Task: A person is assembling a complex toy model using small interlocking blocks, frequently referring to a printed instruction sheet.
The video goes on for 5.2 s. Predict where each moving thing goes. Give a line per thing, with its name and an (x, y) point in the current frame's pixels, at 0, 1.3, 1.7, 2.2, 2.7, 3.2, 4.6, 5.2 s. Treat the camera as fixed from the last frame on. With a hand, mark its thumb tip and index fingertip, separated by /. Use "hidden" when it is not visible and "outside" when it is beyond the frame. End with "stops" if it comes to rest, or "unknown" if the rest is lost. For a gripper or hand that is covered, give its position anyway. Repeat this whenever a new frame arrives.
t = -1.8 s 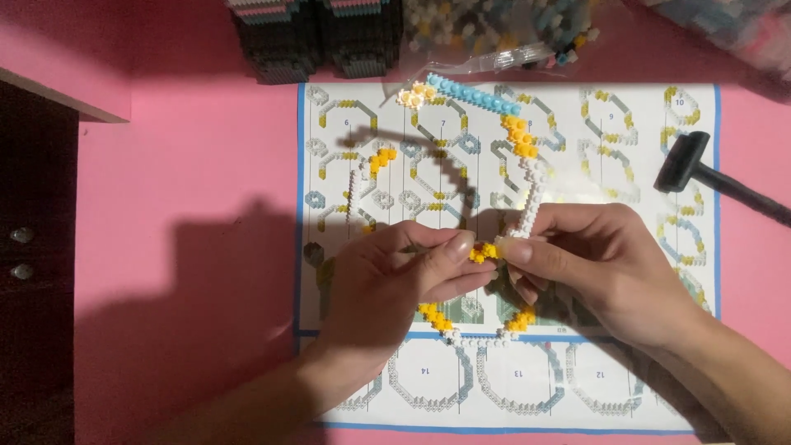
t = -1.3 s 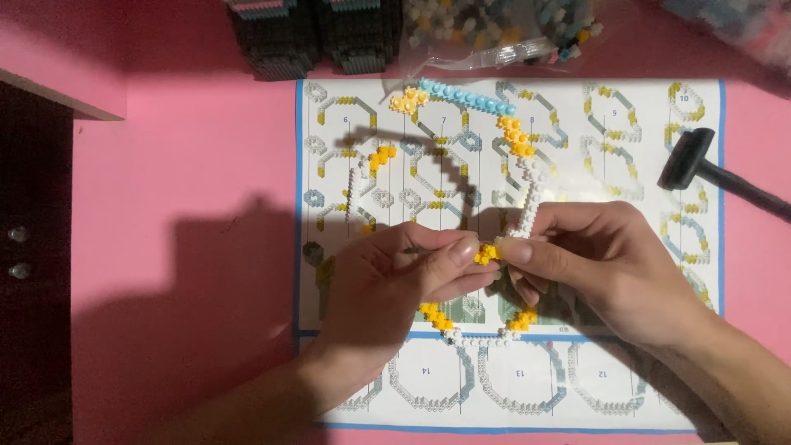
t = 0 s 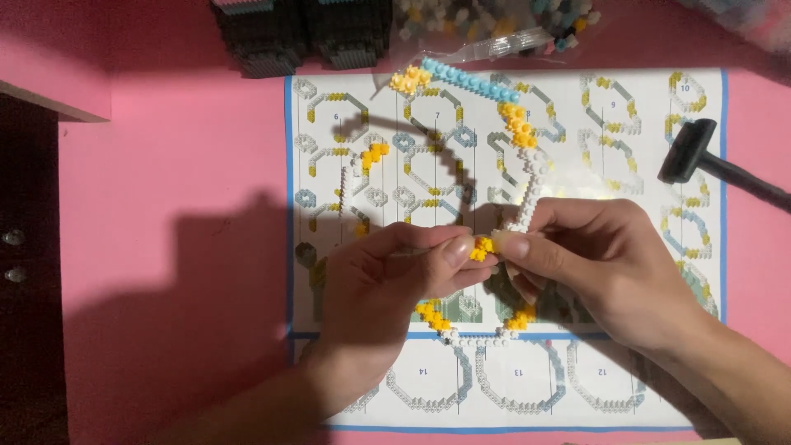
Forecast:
long blue, yellow and white block arc: (519, 129) (516, 130) (514, 131) (519, 130) (524, 130) (520, 121) (617, 298) (613, 277)
small yellow block: (477, 253) (477, 254) (476, 254) (477, 252) (475, 252) (472, 233) hidden hidden
left hand: (456, 247)/(459, 241) (455, 248)/(461, 236) (457, 247)/(459, 239) (453, 246)/(455, 238) (457, 245)/(456, 234) (465, 238)/(460, 222) (554, 417)/(548, 388) (550, 391)/(539, 380)
right hand: (504, 244)/(507, 274) (505, 248)/(505, 271) (502, 249)/(508, 279) (501, 248)/(505, 273) (501, 248)/(508, 274) (493, 237)/(499, 263) (569, 378)/(567, 380) (556, 357)/(554, 359)

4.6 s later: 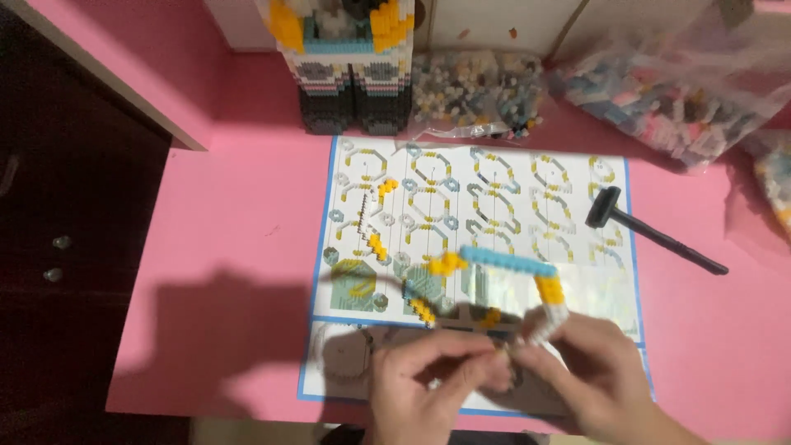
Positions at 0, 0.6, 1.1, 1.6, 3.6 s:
long blue, yellow and white block arc: (548, 287) (548, 278) (561, 273) (571, 251) (551, 246)
yellow and white block strip with blue tip: (438, 325) (438, 325) (438, 325) (438, 325) (370, 309)
left hand: (501, 356)/(500, 344) (501, 346)/(497, 346) (510, 369)/(493, 331) (446, 339)/(448, 354) (367, 306)/(363, 303)
right hand: (518, 348)/(519, 354) (514, 346)/(513, 350) (539, 348)/(539, 357) (562, 310)/(567, 335) (632, 392)/(625, 379)

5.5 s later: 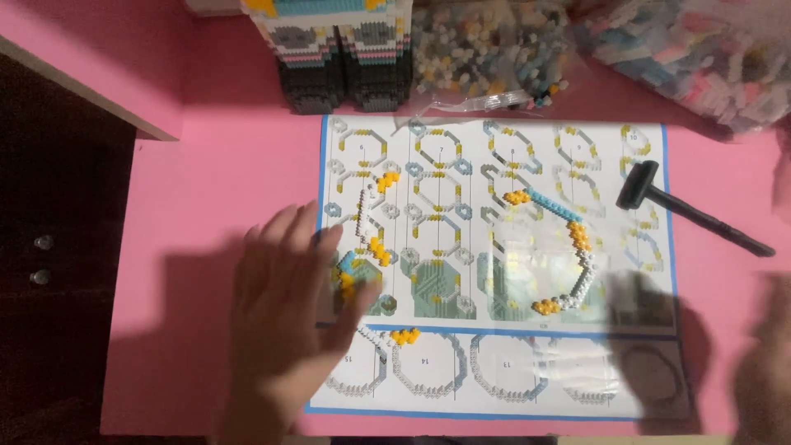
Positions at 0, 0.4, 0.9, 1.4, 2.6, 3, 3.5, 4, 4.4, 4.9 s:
long blue, yellow and white block arc: (578, 239) (578, 239) (578, 239) (578, 239) (577, 250) (574, 261) (577, 271) (560, 278) (542, 274) (540, 273)
white block strip with yellow ends: (363, 215) (365, 221) (401, 222) (444, 227) (410, 207) (370, 201) (405, 228) (425, 264) (422, 267) (423, 256)
left hand: (376, 284)/(335, 233) (373, 211)/(350, 217) (410, 212)/(398, 221) (467, 216)/(436, 221) (421, 194)/(420, 189) (379, 184)/(392, 177) (420, 197)/(432, 212) (461, 239)/(470, 266) (448, 245)/(465, 253) (446, 221)/(464, 263)
right hand: (745, 286)/(728, 301) (592, 285)/(591, 294) (611, 300)/(609, 313) (574, 274)/(585, 265) (545, 223)/(547, 197) (547, 233)/(530, 219) (534, 247)/(513, 231) (512, 258)/(498, 259) (504, 247)/(482, 240) (500, 245)/(477, 233)

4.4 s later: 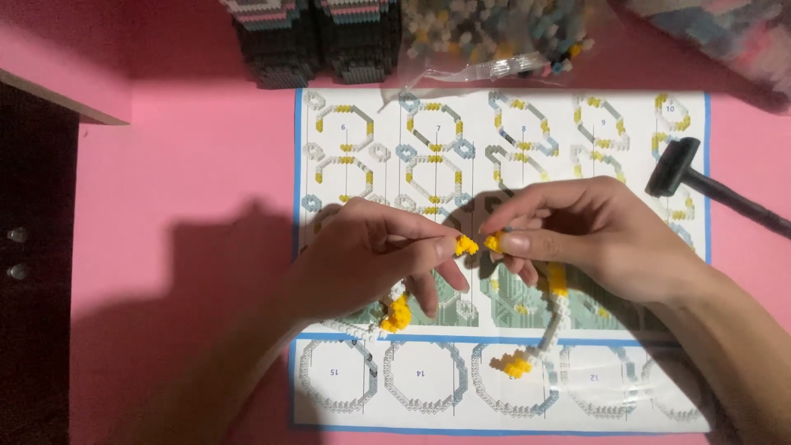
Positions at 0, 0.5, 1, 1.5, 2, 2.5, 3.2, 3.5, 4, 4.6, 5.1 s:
white block strip with yellow ends: (414, 272) (414, 262) (414, 261) (412, 262) (407, 257) (400, 259) (426, 265) (426, 254) (346, 203) (350, 205) (366, 226)
left hand: (444, 247)/(465, 254) (441, 221)/(463, 268) (448, 221)/(467, 252) (444, 228)/(463, 236) (430, 229)/(449, 216) (431, 232)/(448, 212) (451, 261)/(457, 249) (470, 230)/(461, 267) (376, 191)/(390, 161) (384, 201)/(396, 163) (365, 183)/(370, 134)
right hand: (510, 247)/(485, 238) (506, 245)/(479, 230) (508, 240)/(475, 220) (507, 265)/(473, 210) (525, 255)/(478, 208) (522, 251)/(479, 203) (520, 249)/(479, 210) (519, 254)/(480, 222) (524, 234)/(494, 210) (517, 225)/(498, 204) (515, 240)/(497, 213)

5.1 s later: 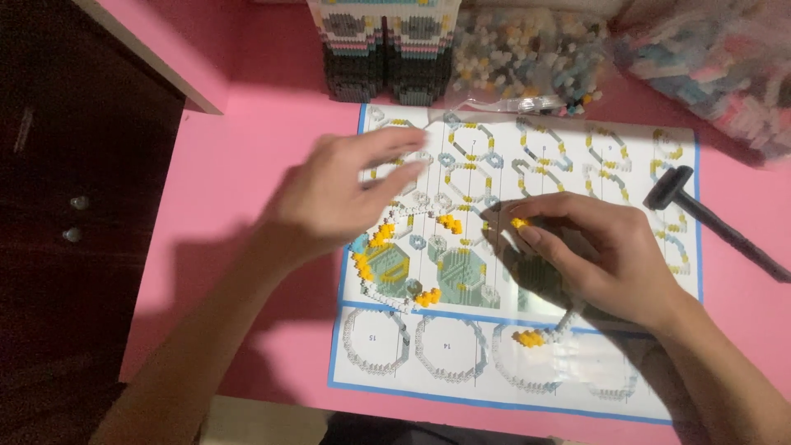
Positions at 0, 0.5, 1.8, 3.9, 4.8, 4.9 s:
white block strip with yellow ends: (412, 216) (412, 216) (385, 248) (289, 204) stops
yellow and white block strip with blue tip: (372, 292) (372, 292) (352, 309) (241, 231) stops
small yellow block: hidden hidden hidden hidden (425, 289) (404, 249)
left hand: (418, 174)/(421, 141) (395, 292)/(348, 244) (422, 318)/(401, 221) (397, 300)/(399, 256) (407, 286)/(419, 285) (384, 242)/(387, 261)
right hand: (530, 233)/(516, 212) (427, 238)/(421, 204) (451, 315)/(439, 291) (706, 344)/(717, 337) (558, 248)/(565, 209) (553, 240)/(560, 203)

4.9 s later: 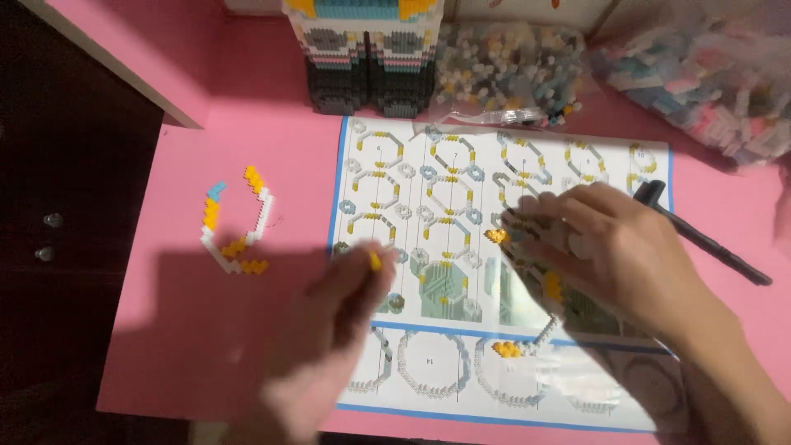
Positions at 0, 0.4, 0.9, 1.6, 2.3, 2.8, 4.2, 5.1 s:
long blue, yellow and white block arc: (551, 287) (548, 284) (521, 307) (509, 331) (509, 315) (505, 314) (510, 312) (513, 312)
small yellow block: (374, 260) (422, 172) (454, 226) (456, 225) (462, 243) (465, 247) (473, 246) (473, 249)
left hand: (355, 252)/(358, 271) (418, 181)/(421, 160) (450, 228)/(459, 221) (448, 227)/(456, 206) (458, 234)/(463, 207) (462, 233)/(460, 207) (468, 237)/(460, 223) (467, 238)/(458, 233)
right hand: (524, 248)/(531, 212) (514, 248)/(516, 242) (523, 271)/(511, 248) (503, 292)/(496, 273) (486, 266)/(473, 268) (487, 253)/(475, 264) (489, 249)/(480, 269) (489, 251)/(481, 272)

